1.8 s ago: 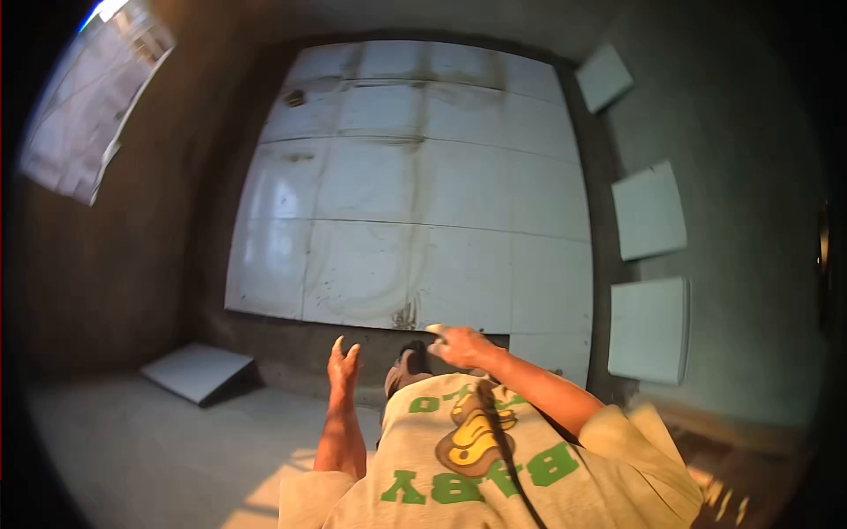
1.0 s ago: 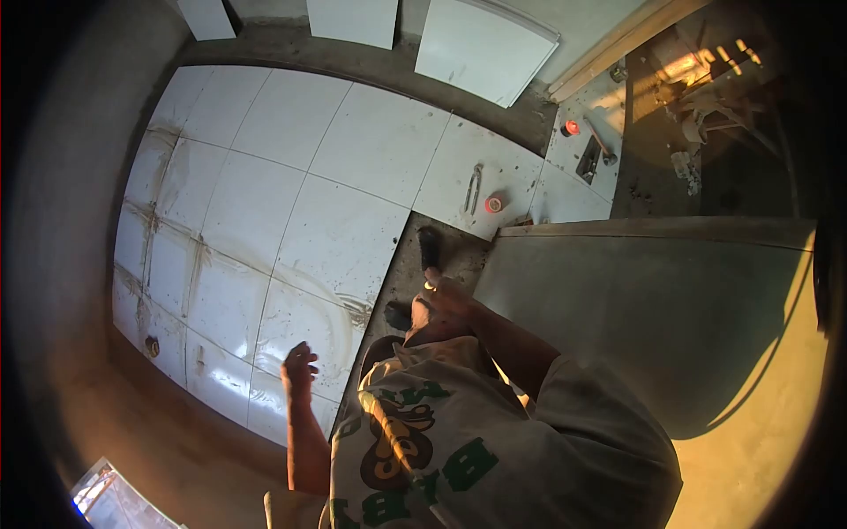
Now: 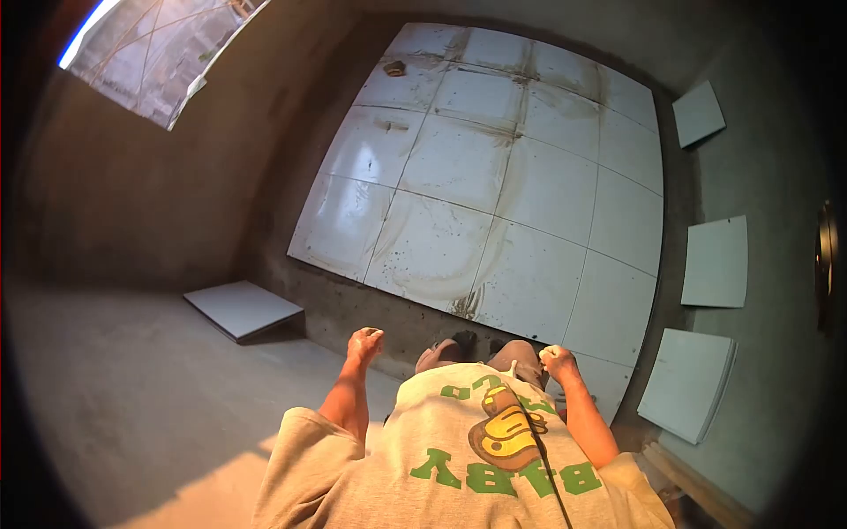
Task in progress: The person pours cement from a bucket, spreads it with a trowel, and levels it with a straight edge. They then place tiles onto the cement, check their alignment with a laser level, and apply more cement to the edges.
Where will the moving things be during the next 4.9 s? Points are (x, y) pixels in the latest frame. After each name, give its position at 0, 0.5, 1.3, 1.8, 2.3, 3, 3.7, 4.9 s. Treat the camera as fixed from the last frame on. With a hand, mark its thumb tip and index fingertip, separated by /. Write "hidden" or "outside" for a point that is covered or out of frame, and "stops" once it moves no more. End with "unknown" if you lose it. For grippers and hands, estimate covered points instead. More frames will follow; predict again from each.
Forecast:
left hand: (381, 331)/(382, 333) (397, 393)/(397, 395) (249, 336)/(254, 337) (259, 345)/(264, 348) (222, 286)/(228, 290) (226, 293)/(230, 296) (222, 291)/(227, 295) (262, 251)/(265, 254)
right hand: (543, 354)/(544, 355) (557, 310)/(558, 315) (337, 281)/(349, 277) (263, 281)/(274, 278) (266, 293)/(274, 294) (267, 300)/(275, 298) (242, 270)/(253, 266) (334, 302)/(343, 307)

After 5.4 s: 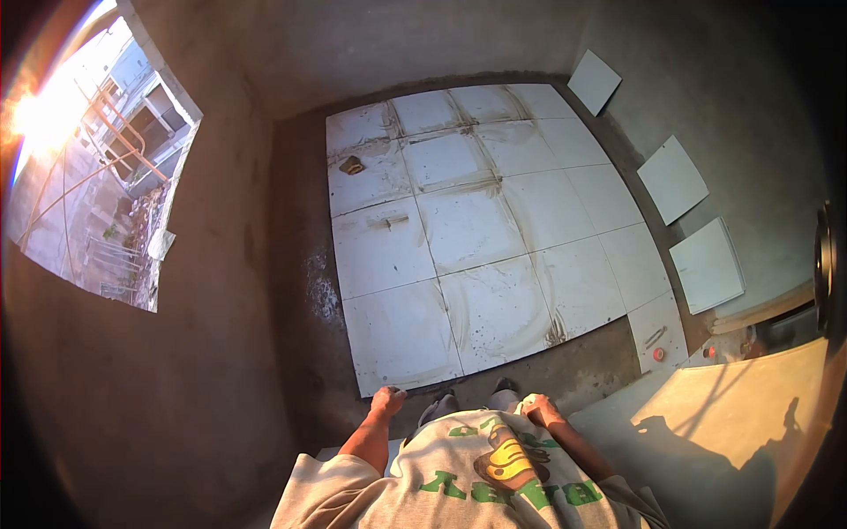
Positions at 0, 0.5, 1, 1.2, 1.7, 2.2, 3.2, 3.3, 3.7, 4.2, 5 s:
left hand: (404, 392)/(399, 394) (454, 358)/(452, 359) (586, 314)/(580, 316) (602, 299)/(595, 301) (609, 304)/(601, 308) (677, 264)/(669, 267) (714, 260)/(709, 261) (718, 266)/(714, 265) (746, 292)/(744, 291) (763, 298)/(760, 299) (774, 352)/(771, 352)
right hand: (522, 404)/(525, 405) (563, 393)/(565, 391) (650, 358)/(647, 359) (647, 385)/(645, 387) (675, 365)/(675, 368) (704, 345)/(702, 345) (724, 340)/(723, 341) (727, 344)/(726, 346) (737, 338)/(733, 338) (754, 316)/(753, 317) (766, 386)/(764, 384)

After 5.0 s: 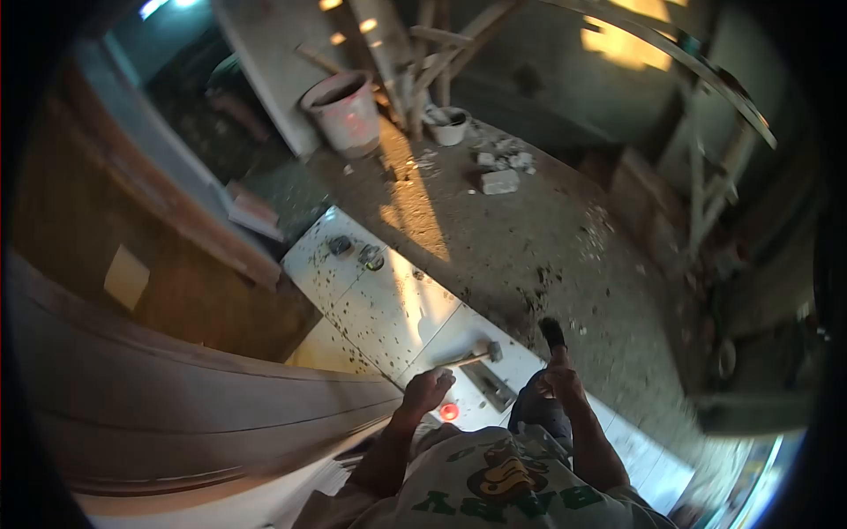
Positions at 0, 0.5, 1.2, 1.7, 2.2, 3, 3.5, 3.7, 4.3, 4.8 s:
left hand: (453, 379)/(448, 374) (567, 233)/(558, 238) (457, 220)/(456, 226) (388, 235)/(392, 238) (312, 226)/(315, 235) (152, 312)/(158, 315) (137, 353)/(144, 358) (144, 401)/(150, 404) (141, 439)/(147, 441) (120, 446)/(125, 449)
right hand: (548, 375)/(541, 379) (630, 216)/(630, 219) (495, 153)/(498, 153) (422, 154)/(420, 154) (322, 137)/(326, 139) (188, 272)/(191, 270) (155, 314)/(157, 314) (137, 353)/(139, 352) (113, 391)/(115, 389) (118, 376)/(120, 374)

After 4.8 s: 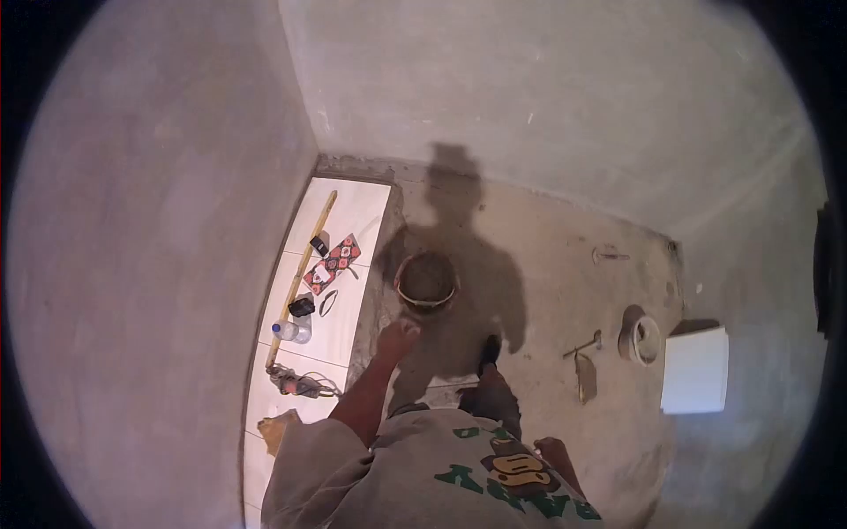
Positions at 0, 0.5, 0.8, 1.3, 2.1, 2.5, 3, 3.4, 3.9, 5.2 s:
long yellow spirit level: (299, 275) (299, 275) (299, 275) (299, 275) (299, 275) (299, 275) (299, 275) (298, 278) (300, 237) (304, 210)
left hand: (417, 330)/(411, 327) (496, 273)/(487, 277) (489, 258)/(478, 263) (468, 176)/(460, 180) (418, 169)/(414, 177) (385, 181)/(384, 190) (363, 201)/(360, 209) (359, 195)/(353, 202) (358, 193)/(357, 210) (363, 203)/(360, 215)
right hand: (533, 446)/(534, 450) (614, 262)/(615, 258) (579, 237)/(579, 239) (565, 194)/(567, 197) (454, 121)/(455, 122) (401, 140)/(402, 139) (334, 204)/(326, 201) (324, 218)/(319, 220) (317, 189)/(313, 189) (314, 177)/(311, 175)

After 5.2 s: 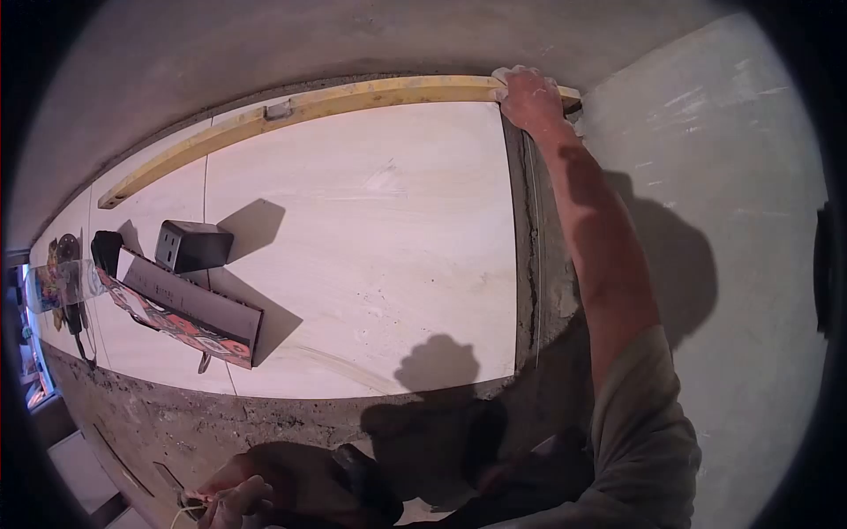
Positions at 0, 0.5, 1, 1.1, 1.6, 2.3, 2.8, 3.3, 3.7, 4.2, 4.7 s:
long yellow spirit level: (279, 114) (286, 115) (295, 110) (291, 109) (215, 146) stops
left hand: outside/(252, 484) outside/(251, 490) outside/(268, 494) outside/(266, 499) outside/(295, 500) (320, 528)/(266, 478) (316, 512)/(264, 470) (327, 482)/(276, 447) (315, 471)/(268, 433) (309, 462)/(266, 429) (318, 471)/(268, 433)
right hand: (501, 91)/(504, 78) (567, 128)/(573, 117) (474, 94)/(473, 75) (466, 92)/(468, 78) (389, 112)/(388, 102) (547, 95)/(543, 93) (516, 87)/(521, 88) stops

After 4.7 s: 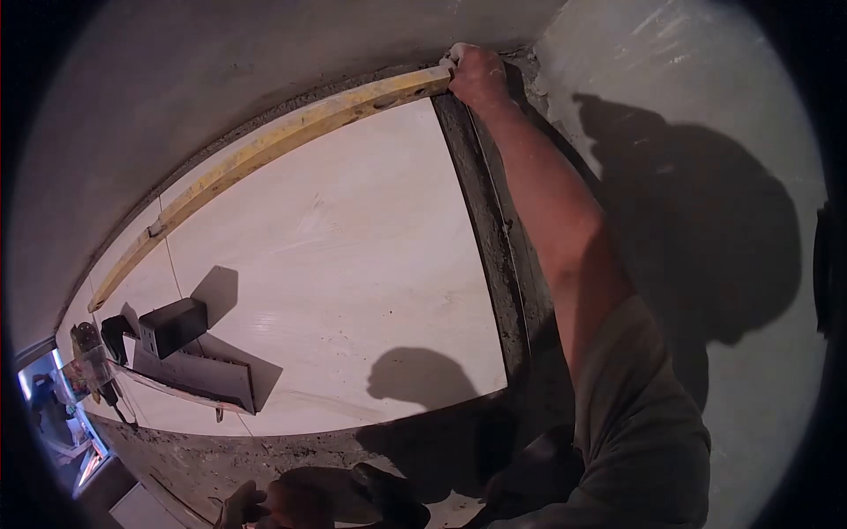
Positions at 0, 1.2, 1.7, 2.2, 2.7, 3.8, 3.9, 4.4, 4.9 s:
left hand: (274, 522)/(250, 486) (271, 518)/(249, 488) (269, 515)/(247, 486) (280, 526)/(251, 491) (275, 527)/(249, 491) outside/(258, 528) outside outside outside
right hand: (444, 64)/(452, 61) (443, 61)/(455, 59) (444, 62)/(454, 59) (442, 59)/(454, 62) (440, 60)/(454, 61) (360, 112)/(343, 103) (363, 108)/(354, 100) (351, 188)/(335, 148) (339, 119)/(335, 85)

